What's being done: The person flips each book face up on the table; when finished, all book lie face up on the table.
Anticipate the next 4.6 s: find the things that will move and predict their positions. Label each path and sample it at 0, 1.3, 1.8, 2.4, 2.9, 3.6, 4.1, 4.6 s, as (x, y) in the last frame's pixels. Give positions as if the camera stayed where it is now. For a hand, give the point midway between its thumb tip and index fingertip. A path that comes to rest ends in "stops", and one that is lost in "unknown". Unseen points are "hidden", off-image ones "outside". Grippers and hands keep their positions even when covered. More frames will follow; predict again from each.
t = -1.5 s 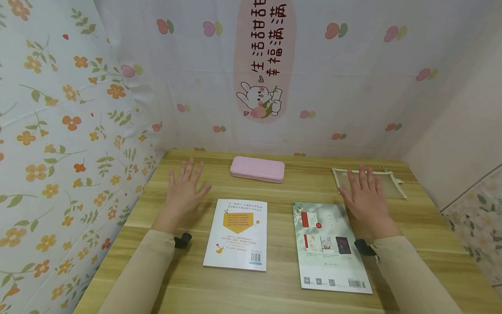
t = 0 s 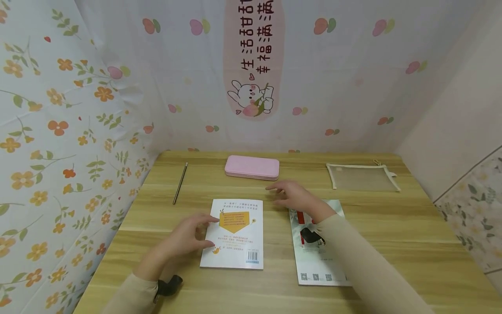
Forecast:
children's book with orange bear cover: (234, 233) (234, 232) (234, 232) (234, 233) (233, 232) (229, 229) (227, 223) (227, 212)
left hand: (218, 234) (213, 255) (213, 254) (213, 253) (213, 254) (209, 252) (201, 246) (195, 236)
right hand: (272, 197) (260, 206) (259, 209) (262, 209) (262, 207) (258, 202) (260, 196) (263, 188)

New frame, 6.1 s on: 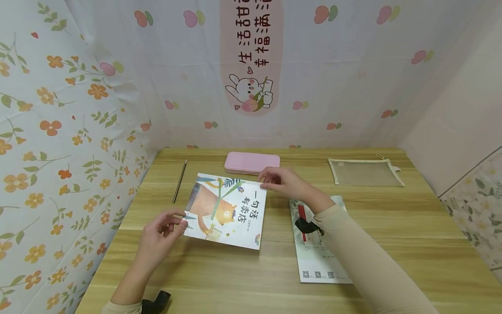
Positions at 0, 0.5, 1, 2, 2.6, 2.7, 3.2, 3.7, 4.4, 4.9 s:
children's book with orange bear cover: (226, 210) (228, 215) (231, 224) (231, 226) (231, 226) (231, 226) (230, 225) (231, 226) (235, 228) (238, 229)
left hand: (187, 220) (194, 229) (198, 237) (202, 233) (215, 200) (216, 198) (216, 200) (212, 207) (214, 221) (213, 228)
right hand: (262, 185) (264, 198) (264, 206) (264, 209) (256, 235) (255, 240) (254, 250) (263, 244) (275, 226) (275, 214)

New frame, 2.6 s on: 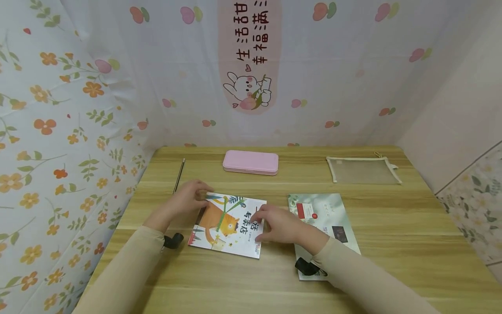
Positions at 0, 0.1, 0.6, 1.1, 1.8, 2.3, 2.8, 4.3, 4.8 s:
left hand: (214, 198) (215, 197) (214, 198) (210, 206) (212, 220) (211, 227) (214, 233) (235, 226) (261, 227)
right hand: (255, 233) (254, 239) (253, 249) (262, 243) (273, 224) (273, 212) (270, 203) (287, 197) (307, 196)

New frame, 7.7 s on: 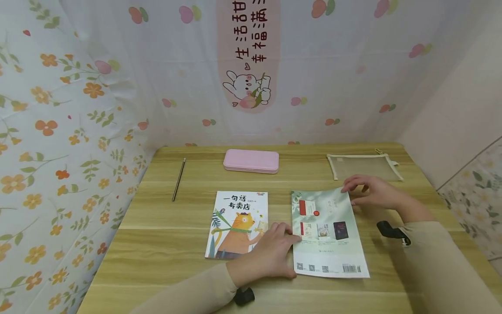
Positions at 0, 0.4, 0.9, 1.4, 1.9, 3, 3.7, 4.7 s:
white magazine with pale green back cover: (325, 231) (324, 231) (320, 225) (316, 218) (314, 210) (314, 192) (317, 195) (320, 219)
left hand: (303, 259) (302, 260) (299, 257) (289, 254) (286, 249) (274, 221) (272, 209) (281, 228)
right hand: (349, 199) (349, 196) (352, 190) (352, 185) (354, 176) (357, 171) (360, 178) (355, 200)

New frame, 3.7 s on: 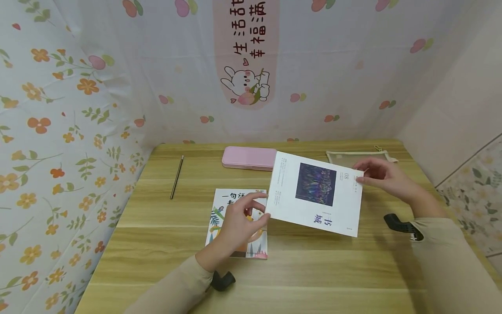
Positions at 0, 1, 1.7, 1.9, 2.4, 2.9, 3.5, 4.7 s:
white magazine with pale green back cover: (316, 193) (319, 216) (320, 216) (320, 216) (320, 217) (320, 217) (320, 220) (317, 223)
left hand: (271, 207) (280, 226) (281, 220) (282, 206) (285, 200) (286, 209) (286, 220) (286, 226)
right hand: (360, 175) (355, 197) (351, 203) (351, 206) (351, 214) (351, 210) (347, 202) (351, 208)

